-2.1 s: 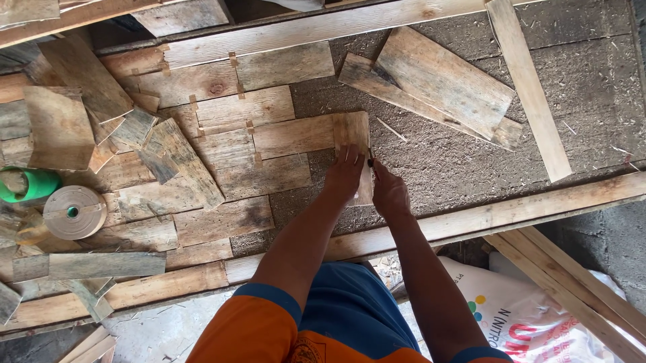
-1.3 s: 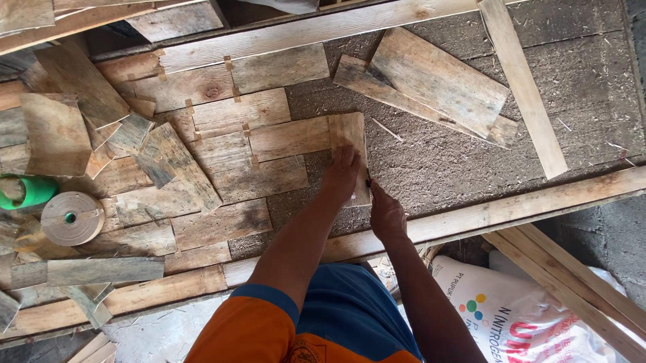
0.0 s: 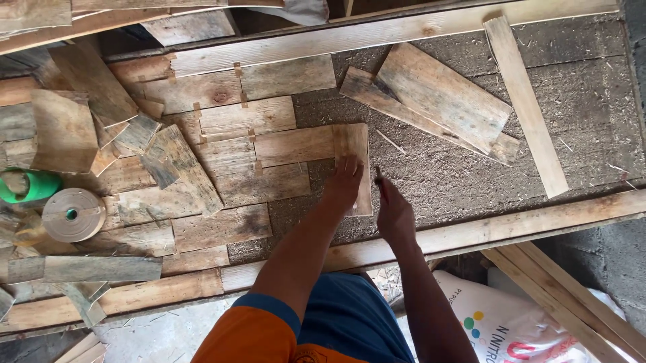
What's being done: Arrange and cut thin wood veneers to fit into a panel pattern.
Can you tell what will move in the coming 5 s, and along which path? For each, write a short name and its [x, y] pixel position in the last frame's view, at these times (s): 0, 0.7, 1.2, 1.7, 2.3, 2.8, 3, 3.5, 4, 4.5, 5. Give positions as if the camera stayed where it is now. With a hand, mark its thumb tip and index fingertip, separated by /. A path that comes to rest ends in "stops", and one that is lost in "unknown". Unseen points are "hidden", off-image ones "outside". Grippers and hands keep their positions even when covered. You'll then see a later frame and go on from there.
red utility knife: [382, 187] [369, 141] [368, 144] [370, 180] [390, 219] [435, 172] [436, 193] stops
thin veneer sliver: hidden hidden hidden hidden [374, 173] [374, 173] [374, 173] [374, 173] [374, 173] [375, 153] [433, 225]
left hand: [350, 182]/[360, 161] [355, 182]/[360, 160] [348, 184]/[362, 159] [349, 189]/[360, 165] [350, 190]/[360, 164] [349, 214]/[345, 186] [345, 214]/[344, 184] [341, 221]/[343, 183] [339, 222]/[347, 183] [343, 226]/[346, 183] [334, 221]/[348, 187]
right hand: [382, 191]/[380, 178] [366, 153]/[372, 134] [374, 158]/[369, 138] [379, 196]/[374, 175] [393, 233]/[386, 218] [416, 186]/[431, 160] [396, 160]/[398, 141] [376, 158]/[385, 156] [374, 159]/[385, 153] [377, 154]/[384, 156] [459, 187]/[461, 190]

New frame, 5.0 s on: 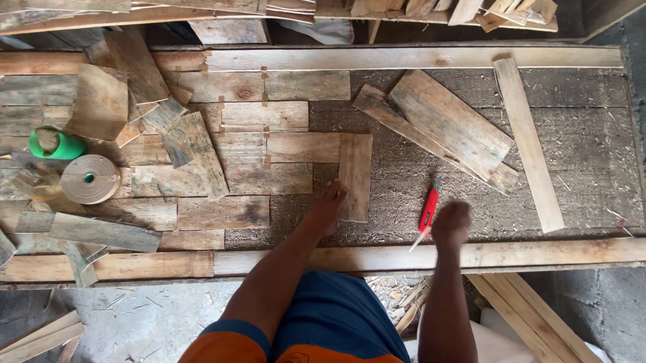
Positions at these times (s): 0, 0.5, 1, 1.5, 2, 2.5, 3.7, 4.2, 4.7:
small tan veneer rectangle: [354, 177] [357, 178] [354, 178] [354, 177] [366, 180] [374, 179] [362, 187] [365, 183] [367, 184]
pale gray-streaked veneer rectangle: hidden hidden hidden hidden [340, 181] [253, 178] [143, 128] [149, 118] [149, 118]
thin veneer sliver: [423, 235] [470, 305] hidden hidden hidden hidden hidden hidden hidden
left hand: [329, 220]/[346, 189] [337, 208]/[339, 186] [338, 211]/[332, 195] [343, 212]/[337, 194] [335, 207]/[337, 203] [269, 210]/[267, 207] [160, 152]/[167, 153] [252, 199]/[244, 192] [296, 238]/[291, 217]
right hand: [451, 203]/[453, 206] [491, 298]/[483, 300] [406, 225]/[407, 216] [364, 211]/[370, 203] [375, 209]/[375, 208] [385, 209]/[382, 204] [377, 211]/[376, 208] [378, 210]/[377, 207] [452, 177]/[468, 171]

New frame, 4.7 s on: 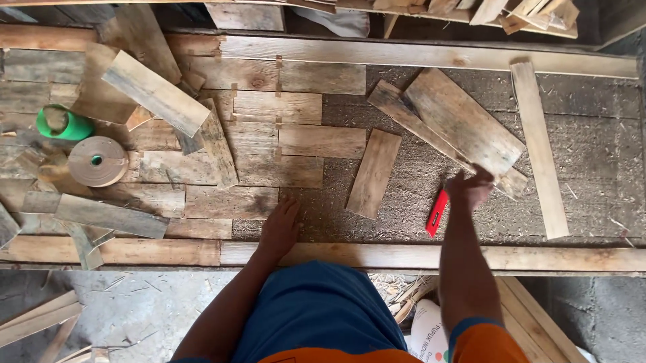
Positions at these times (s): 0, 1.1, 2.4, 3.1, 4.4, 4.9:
small tan veneer rectangle: [373, 173] [373, 173] [374, 173] [419, 176] [435, 161] [412, 156]
wide gray-stained veneer sheet: [465, 123] [474, 131] [302, 148] [322, 181] [342, 173] [341, 176]
left hand: [301, 225]/[297, 204] [305, 226]/[300, 207] [249, 163]/[259, 168] [250, 156]/[267, 160] [281, 188]/[280, 167] [283, 200]/[277, 176]
right hand: [460, 172]/[476, 167] [528, 168]/[527, 164] [351, 210]/[378, 185] [402, 204]/[418, 187] [432, 204]/[452, 182] [419, 197]/[436, 170]

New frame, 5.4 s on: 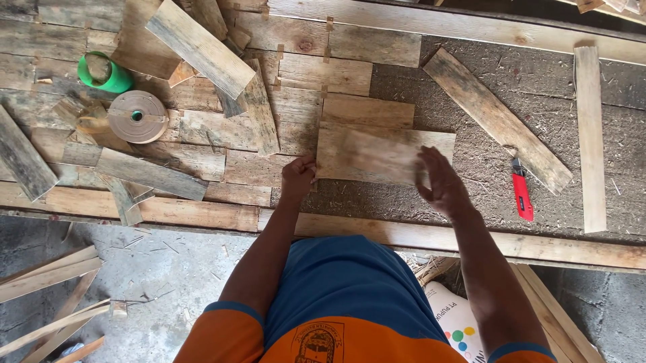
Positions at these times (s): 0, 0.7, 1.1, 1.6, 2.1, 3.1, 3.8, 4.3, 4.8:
small tan veneer rectangle: [382, 156] [362, 169] [360, 168] [363, 156] stops
left hand: [315, 167]/[313, 158] [319, 169]/[317, 162] [316, 169]/[314, 162] [319, 152]/[317, 144] [320, 151]/[318, 144] [318, 150]/[321, 148] [319, 144]/[321, 139] stops
right hand: [418, 178]/[419, 155] [394, 182]/[387, 157] [417, 172]/[418, 165] [410, 161]/[411, 158] [410, 156]/[410, 153] [405, 162]/[412, 155] stops

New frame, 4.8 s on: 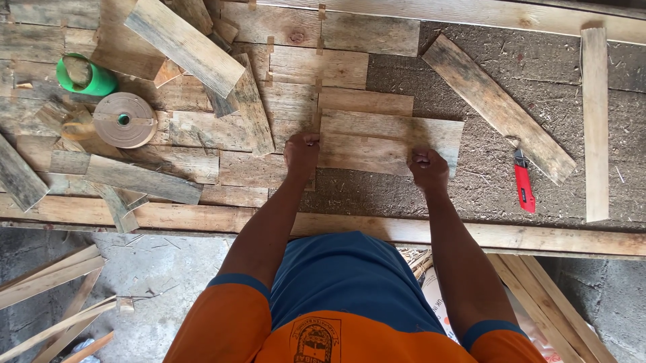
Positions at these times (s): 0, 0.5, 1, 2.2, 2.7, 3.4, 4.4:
red utility knife: [524, 186] [524, 186] [524, 186] [524, 186] [524, 186] [524, 186] [460, 173]
left hand: [318, 144]/[319, 137] [318, 142]/[319, 135] [319, 144]/[318, 137] [310, 145]/[308, 133] [315, 144]/[310, 132] [387, 175]/[401, 158] [391, 167]/[399, 158]
right hand: [408, 160]/[414, 153] [410, 161]/[414, 150] [409, 159]/[414, 151] [410, 159]/[414, 154] [411, 161]/[416, 153] [411, 163]/[415, 153] [444, 182]/[464, 168]

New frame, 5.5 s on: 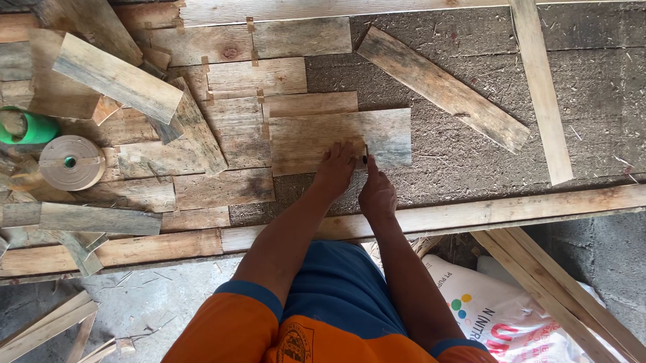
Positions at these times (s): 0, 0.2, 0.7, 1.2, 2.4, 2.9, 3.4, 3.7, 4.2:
small tan veneer rectangle: [317, 155] [318, 157] [317, 157] [337, 149] [348, 145] stops
left hand: [345, 171]/[354, 156] [346, 173]/[355, 157] [327, 163]/[338, 141] [330, 181]/[351, 158] [349, 192]/[360, 153] [349, 190]/[360, 152] [348, 192]/[359, 151] stops

